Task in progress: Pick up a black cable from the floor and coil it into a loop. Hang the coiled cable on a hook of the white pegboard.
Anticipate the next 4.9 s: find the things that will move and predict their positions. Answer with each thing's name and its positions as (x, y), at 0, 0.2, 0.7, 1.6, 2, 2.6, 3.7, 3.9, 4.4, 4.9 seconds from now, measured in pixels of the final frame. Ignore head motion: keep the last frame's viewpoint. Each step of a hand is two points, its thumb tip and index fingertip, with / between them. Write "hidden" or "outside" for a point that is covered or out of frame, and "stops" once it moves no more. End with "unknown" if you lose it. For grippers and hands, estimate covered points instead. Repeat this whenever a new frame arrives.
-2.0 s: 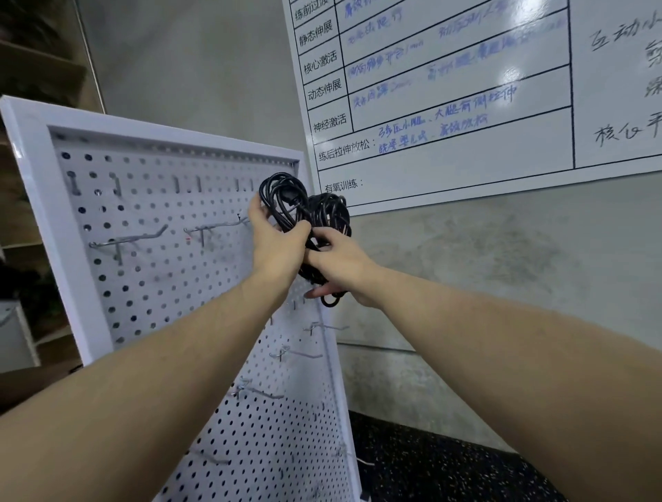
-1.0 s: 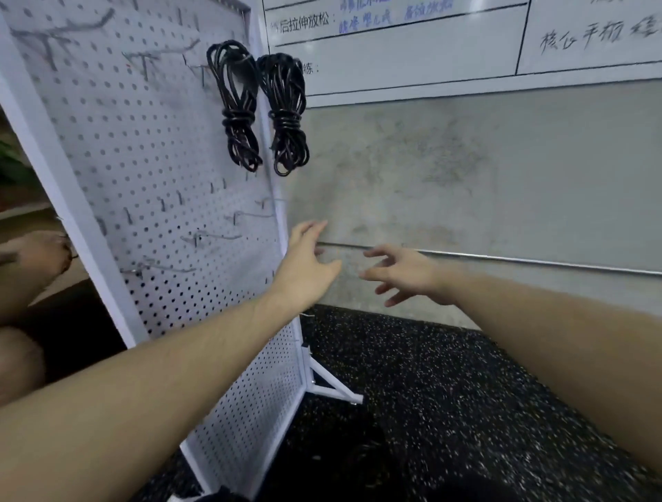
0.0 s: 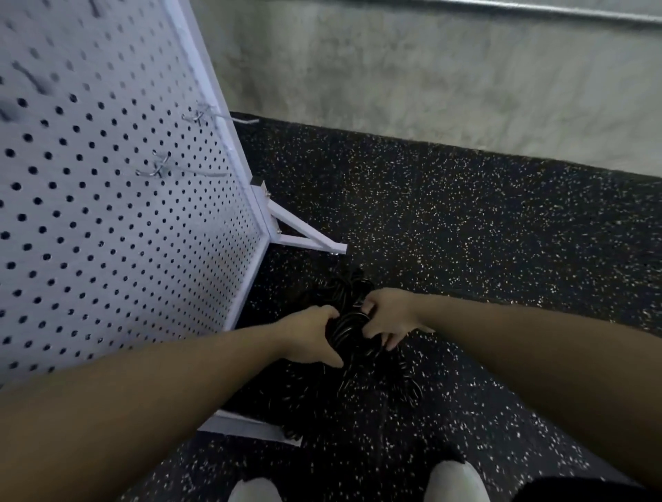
thick black cable bundle: (348, 333) (350, 318) (372, 81) hidden hidden hidden hidden hidden hidden hidden
thin black cable bundle: hidden hidden hidden hidden hidden hidden hidden hidden (341, 313) (346, 287)
left hand: (343, 364)/(338, 314) (341, 346)/(336, 313) (366, 155)/(312, 72) unknown
right hand: (368, 333)/(365, 313) (363, 306)/(361, 284) outside unknown

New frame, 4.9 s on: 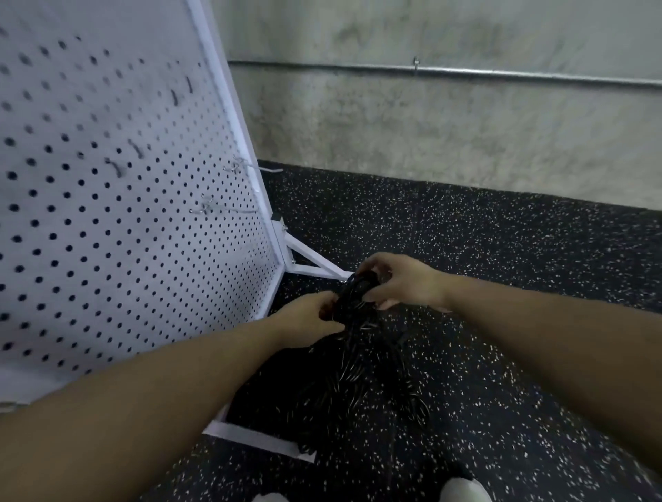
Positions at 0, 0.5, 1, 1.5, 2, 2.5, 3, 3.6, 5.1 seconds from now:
thin black cable bundle: (354, 305) (306, 162) hidden hidden hidden hidden hidden hidden hidden
left hand: (342, 329)/(343, 314) (337, 210)/(319, 159) unknown
right hand: (368, 301)/(357, 279) (357, 37)/(373, 73) unknown

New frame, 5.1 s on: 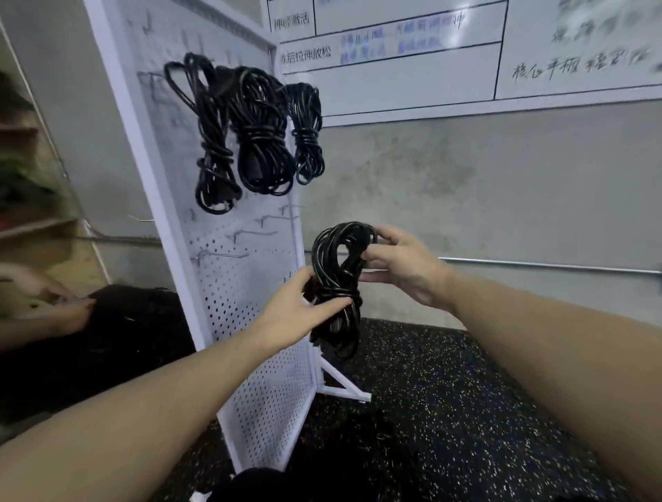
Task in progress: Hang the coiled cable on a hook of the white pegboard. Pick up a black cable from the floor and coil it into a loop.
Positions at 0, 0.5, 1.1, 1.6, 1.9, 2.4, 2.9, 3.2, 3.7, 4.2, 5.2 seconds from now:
thick black cable bundle: (338, 285) (273, 277) (252, 288) (245, 286) stops
slim black cable bundle: hidden hidden hidden hidden hidden (382, 499) (370, 483) (378, 416) (367, 344) (354, 321) (277, 271)
left hand: (351, 300)/(335, 278) (288, 292)/(268, 269) (270, 305)/(253, 291) (324, 372)/(323, 350) (358, 381)/(356, 365) (370, 473)/(368, 464) (364, 456)/(365, 444) (375, 410)/(360, 370) (368, 329)/(360, 306) (360, 298)/(350, 277) (318, 257)/(303, 250)
right hand: (357, 258)/(347, 236) (290, 246)/(276, 223) (270, 265)/(259, 243) (351, 340)/(342, 322) (379, 376)/(373, 366) (380, 461)/(389, 460) (374, 470)/(372, 452) (383, 396)/(374, 378) (369, 320)/(361, 307) (357, 288)/(352, 277) (308, 236)/(292, 222)

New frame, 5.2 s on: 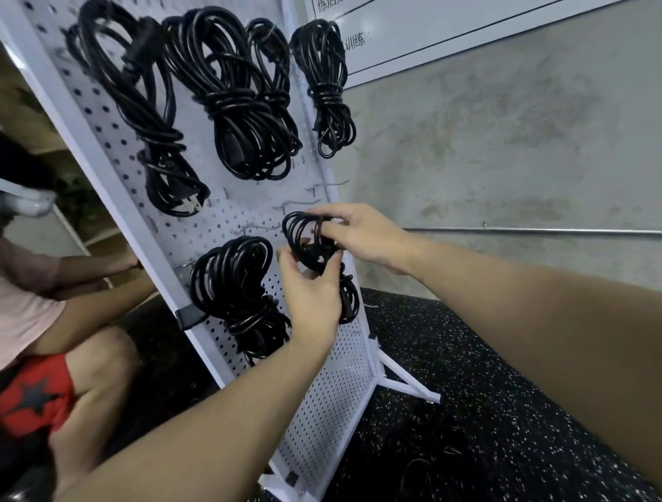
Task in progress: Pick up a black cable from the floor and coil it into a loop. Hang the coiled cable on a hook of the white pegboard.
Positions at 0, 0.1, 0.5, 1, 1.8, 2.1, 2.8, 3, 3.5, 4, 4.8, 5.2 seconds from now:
slim black cable bundle: (321, 259) (315, 257) (289, 253) (286, 266) stops
black power cord bundle: (432, 435) (432, 435) (432, 435) (432, 435) (432, 435) (410, 435) (420, 394) (418, 360) (428, 297) (410, 297) (378, 281) (371, 261)
left hand: (337, 252)/(315, 245) (333, 247)/(308, 240) (296, 237)/(260, 242) (326, 266)/(262, 268) (405, 442)/(397, 426) (408, 457)/(398, 427) (400, 379)/(410, 391) (423, 344)/(432, 360) (431, 313)/(432, 295) (392, 290)/(423, 294) (383, 264)/(368, 258) (378, 243)/(368, 232)
right hand: (321, 227)/(299, 211) (315, 224)/(294, 211) (284, 216)/(269, 207) (316, 235)/(303, 225) (417, 426)/(410, 423) (422, 448)/(422, 420) (429, 400)/(419, 377) (440, 385)/(420, 359) (447, 306)/(432, 284) (409, 256)/(408, 249) (372, 249)/(373, 231) (381, 234)/(374, 219)

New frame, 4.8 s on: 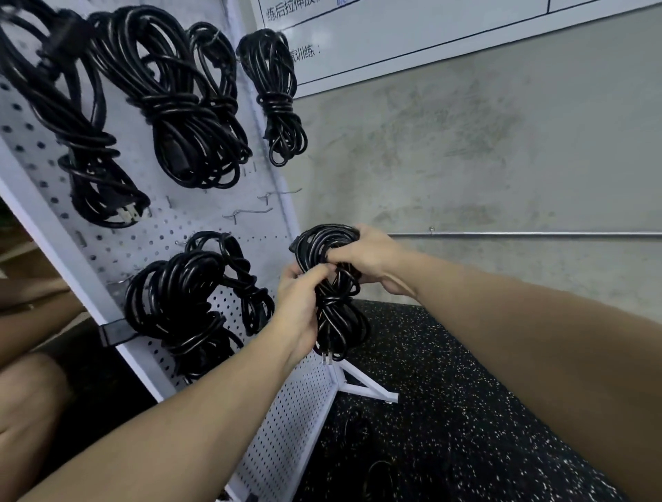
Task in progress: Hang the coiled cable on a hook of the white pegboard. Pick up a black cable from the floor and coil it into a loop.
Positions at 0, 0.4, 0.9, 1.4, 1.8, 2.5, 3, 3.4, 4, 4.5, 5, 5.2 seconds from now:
black power cord bundle: (333, 288) (328, 267) (310, 243) (283, 230) (268, 238) stops
looped black cable bundle: (370, 481) (370, 481) (370, 481) (370, 481) (370, 481) (370, 481) (374, 466) (373, 439) (383, 349) (351, 260) (321, 204) (319, 206)
left hand: (337, 271)/(322, 265) (331, 250)/(322, 240) (310, 233)/(282, 226) (276, 214)/(242, 217) (267, 219)/(212, 226) (352, 382)/(336, 366) (377, 478)/(363, 452) (370, 447)/(368, 429) (376, 341)/(377, 321) (344, 253)/(335, 236) (323, 196)/(282, 176) (319, 205)/(282, 186)
right hand: (326, 256)/(327, 239) (335, 241)/(327, 226) (316, 220)/(312, 204) (288, 208)/(279, 192) (277, 218)/(264, 205) (371, 358)/(368, 355) (393, 449)/(387, 445) (380, 436)/(381, 418) (384, 333)/(382, 332) (362, 251)/(357, 257) (336, 187)/(329, 196) (332, 190)/(326, 198)

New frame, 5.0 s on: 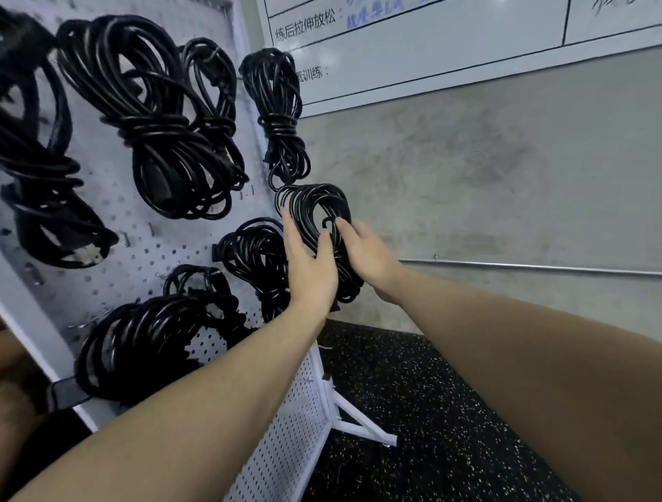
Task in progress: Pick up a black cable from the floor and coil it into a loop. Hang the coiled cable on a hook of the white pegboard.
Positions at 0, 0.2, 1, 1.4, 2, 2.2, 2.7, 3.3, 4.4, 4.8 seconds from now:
looped black cable bundle: (323, 233) (320, 233) (305, 240) stops
small black cable coil: hidden hidden hidden hidden (355, 472) (358, 480) (361, 453) (360, 419) (359, 410) (351, 400)
left hand: (325, 227)/(281, 203) (320, 235)/(281, 213) (330, 274)/(305, 252) (372, 416)/(372, 400) (360, 492)/(344, 460) outside/(352, 461) (363, 464)/(356, 432) (368, 420)/(360, 385) (358, 402)/(347, 359) (351, 393)/(329, 353)
right hand: (340, 218)/(331, 226) (334, 219)/(328, 226) (340, 254)/(339, 264) (384, 366)/(385, 377) (375, 472)/(376, 473) (373, 473)/(374, 475) (383, 431)/(388, 424) (375, 382)/(372, 395) (363, 380)/(354, 388) (359, 371)/(351, 375)

